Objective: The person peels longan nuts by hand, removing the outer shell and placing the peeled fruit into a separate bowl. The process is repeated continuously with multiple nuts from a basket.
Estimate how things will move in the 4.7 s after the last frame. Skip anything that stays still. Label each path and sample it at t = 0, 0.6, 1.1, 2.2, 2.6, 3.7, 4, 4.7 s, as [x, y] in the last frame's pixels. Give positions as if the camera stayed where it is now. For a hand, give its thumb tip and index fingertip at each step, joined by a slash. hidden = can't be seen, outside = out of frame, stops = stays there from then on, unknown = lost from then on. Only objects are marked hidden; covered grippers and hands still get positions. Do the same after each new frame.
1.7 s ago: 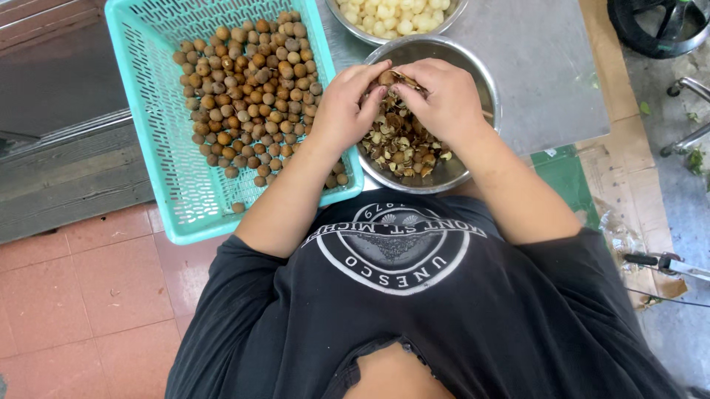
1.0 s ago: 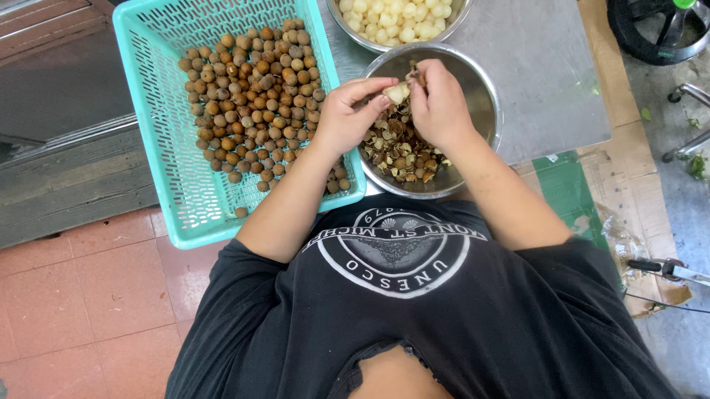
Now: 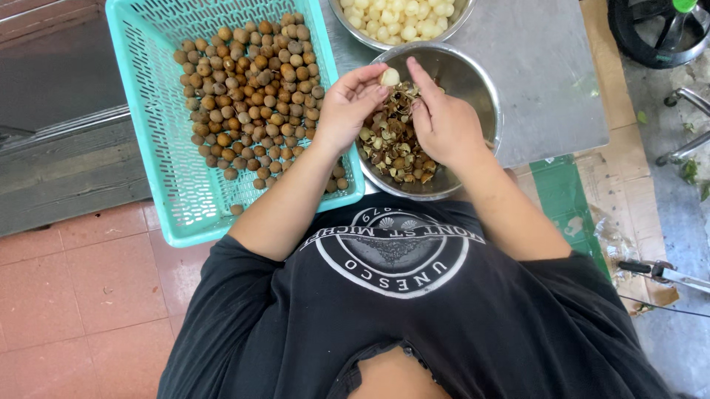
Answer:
wooden-handled pitting tool: [457, 120] [448, 109] hidden [453, 118] [480, 118] [459, 113] [440, 99] [430, 102]
longan fruit: hidden hidden hidden [369, 71] [395, 74] [401, 88] stops
right hand: [418, 108]/[414, 63] [416, 95]/[400, 70] unknown

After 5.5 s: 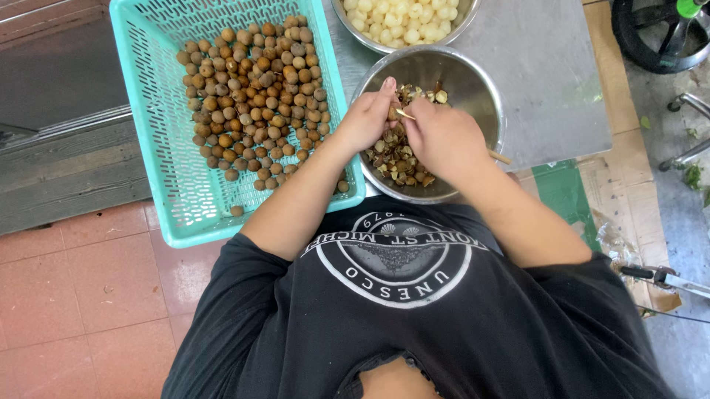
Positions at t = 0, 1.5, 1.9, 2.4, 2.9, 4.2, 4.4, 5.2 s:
wooden-handled pitting tool: [453, 135] [420, 117] [440, 103] [430, 89] [420, 86] [426, 89] [429, 86] [463, 126]
longan fruit: [394, 112] [403, 111] [408, 104] [409, 102] [392, 82] hidden hidden hidden
longan fruit: hidden hidden hidden hidden hidden hidden [282, 51] [382, 88]
left hand: [393, 81]/[402, 108] [396, 92]/[408, 112] [400, 107]/[409, 94] [399, 99]/[408, 82] [381, 81]/[392, 68] [268, 62]/[268, 43] [280, 60]/[277, 42] [371, 82]/[396, 77]
right hand: [407, 120]/[416, 115] [419, 115]/[414, 124] [424, 109]/[426, 110] [419, 92]/[423, 86] [414, 93]/[412, 87] [424, 95]/[422, 63] [429, 108]/[418, 89] [417, 115]/[399, 78]

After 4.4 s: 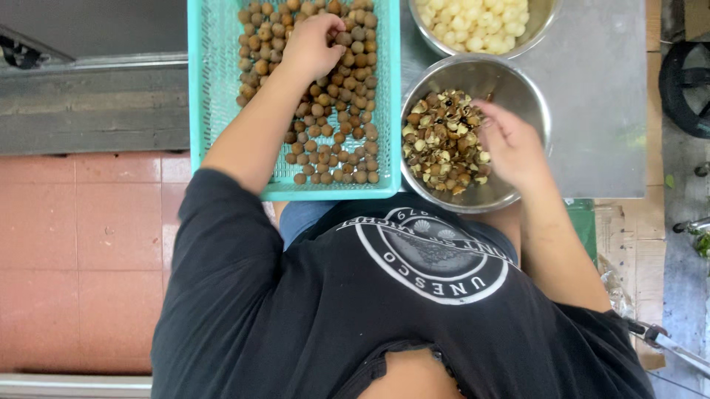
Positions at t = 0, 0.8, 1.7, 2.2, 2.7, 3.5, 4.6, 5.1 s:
wooden-handled pitting tool: [488, 104] [528, 151] [506, 152] [485, 129] [477, 125] [510, 160] [512, 159] [460, 148]
longan fruit: [343, 39] [449, 96] [448, 108] [451, 111] [456, 110] [435, 124] [439, 129] [444, 147]
left hand: [339, 47]/[340, 29] [440, 88]/[464, 88] [441, 98]/[450, 105] [443, 104]/[464, 99] [449, 108]/[466, 97] [449, 94]/[433, 130] [442, 102]/[444, 138] [451, 122]/[441, 147]
right hand: [483, 126]/[476, 105] [483, 131]/[477, 90] [464, 128]/[461, 99] [485, 135]/[490, 113] [480, 130]/[475, 122] [459, 138]/[470, 138] [463, 143]/[470, 139] [458, 149]/[454, 165]

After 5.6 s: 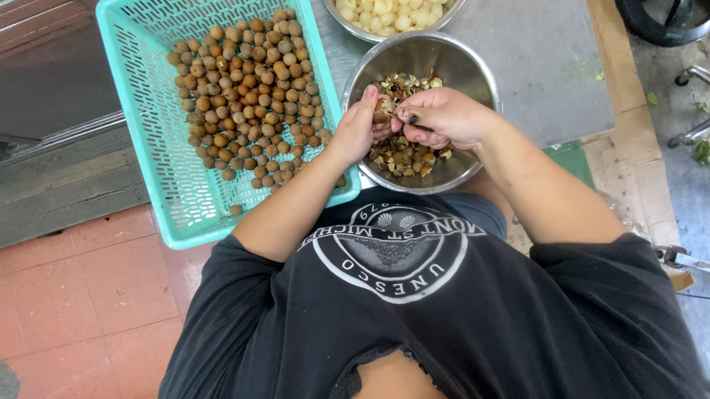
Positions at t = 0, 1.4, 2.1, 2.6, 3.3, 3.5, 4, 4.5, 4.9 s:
wooden-handled pitting tool: [408, 117] [425, 100] [411, 111] [434, 109] [441, 112] [436, 115] [421, 91] stops
longan fruit: [383, 109] [397, 102] [385, 112] [407, 100] [392, 111] [391, 109] [393, 103] [401, 92] [405, 90]
left hand: [373, 90]/[394, 120] [386, 103]/[389, 91] [374, 96]/[378, 92] [394, 106]/[399, 82] [389, 117]/[394, 88] [388, 115]/[392, 92] [382, 97]/[390, 92] [389, 89]/[399, 82] [402, 98]/[409, 90]
right hand: [403, 117]/[399, 130] [410, 102]/[405, 85] [398, 109]/[406, 101] [419, 96]/[426, 93] [400, 119]/[401, 103] [396, 117]/[399, 106] [405, 92]/[413, 95] [414, 89]/[415, 81] [411, 93]/[416, 83]

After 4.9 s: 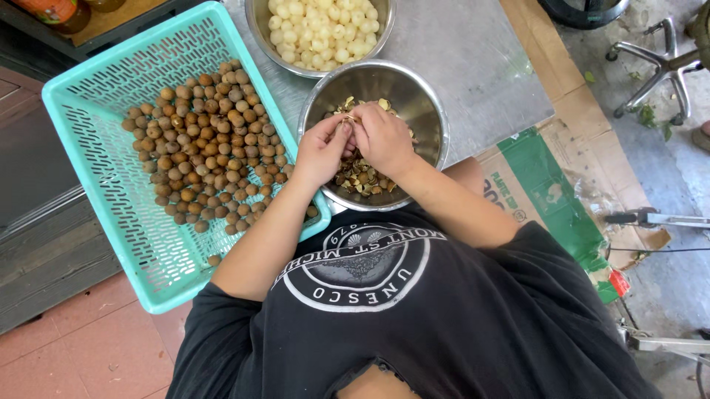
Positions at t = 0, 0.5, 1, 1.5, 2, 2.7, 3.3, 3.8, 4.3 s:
wooden-handled pitting tool: [359, 117] [356, 115] [355, 124] [377, 110] [397, 142] [412, 152] [403, 153] [428, 167] [393, 171]
longan fruit: [349, 120] [340, 126] [340, 134] [336, 129] hidden hidden hidden hidden hidden
pile of unpeeled longans: [206, 146] [206, 146] [206, 146] [206, 146] [206, 146] [206, 146] [206, 146] [207, 158] [208, 169]
left hand: [349, 127]/[355, 118] [343, 128]/[333, 108] [335, 134]/[338, 119] [333, 124]/[356, 119] [298, 32]/[301, 29] [308, 32]/[307, 28] [333, 67]/[330, 64] unknown
right hand: [355, 122]/[357, 112] [352, 121]/[355, 114] [353, 125]/[352, 118] [377, 108]/[377, 104] [391, 150]/[392, 127] [402, 157]/[405, 135] [394, 159]/[394, 136] [414, 172]/[423, 169] [383, 180]/[383, 162]

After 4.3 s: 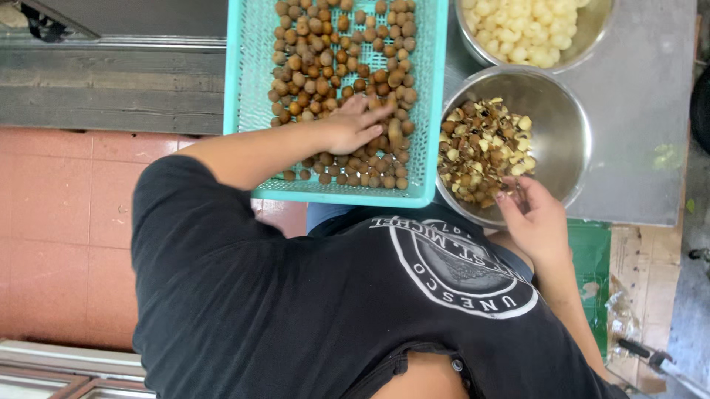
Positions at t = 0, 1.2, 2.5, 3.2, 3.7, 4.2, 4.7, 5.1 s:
wooden-handled pitting tool: [515, 194] [503, 178] [539, 164] [504, 137] [501, 138] [528, 180] [531, 179] [527, 167]
longan fruit: hidden hidden [478, 119] [478, 119] [481, 118] [484, 129] [481, 125] [460, 132]
left hand: [380, 118]/[384, 104] [313, 25]/[309, 15] [476, 117]/[485, 112] [468, 116]/[483, 99] [473, 124]/[486, 104] [479, 118]/[485, 120] [473, 112]/[478, 116] [469, 106]/[456, 137]
right hand: [500, 197]/[508, 180] [505, 187]/[497, 175] [501, 141]/[498, 108] [502, 146]/[511, 130] [497, 140]/[495, 134] [490, 142]/[503, 150] [491, 141]/[501, 145] [483, 146]/[495, 150]

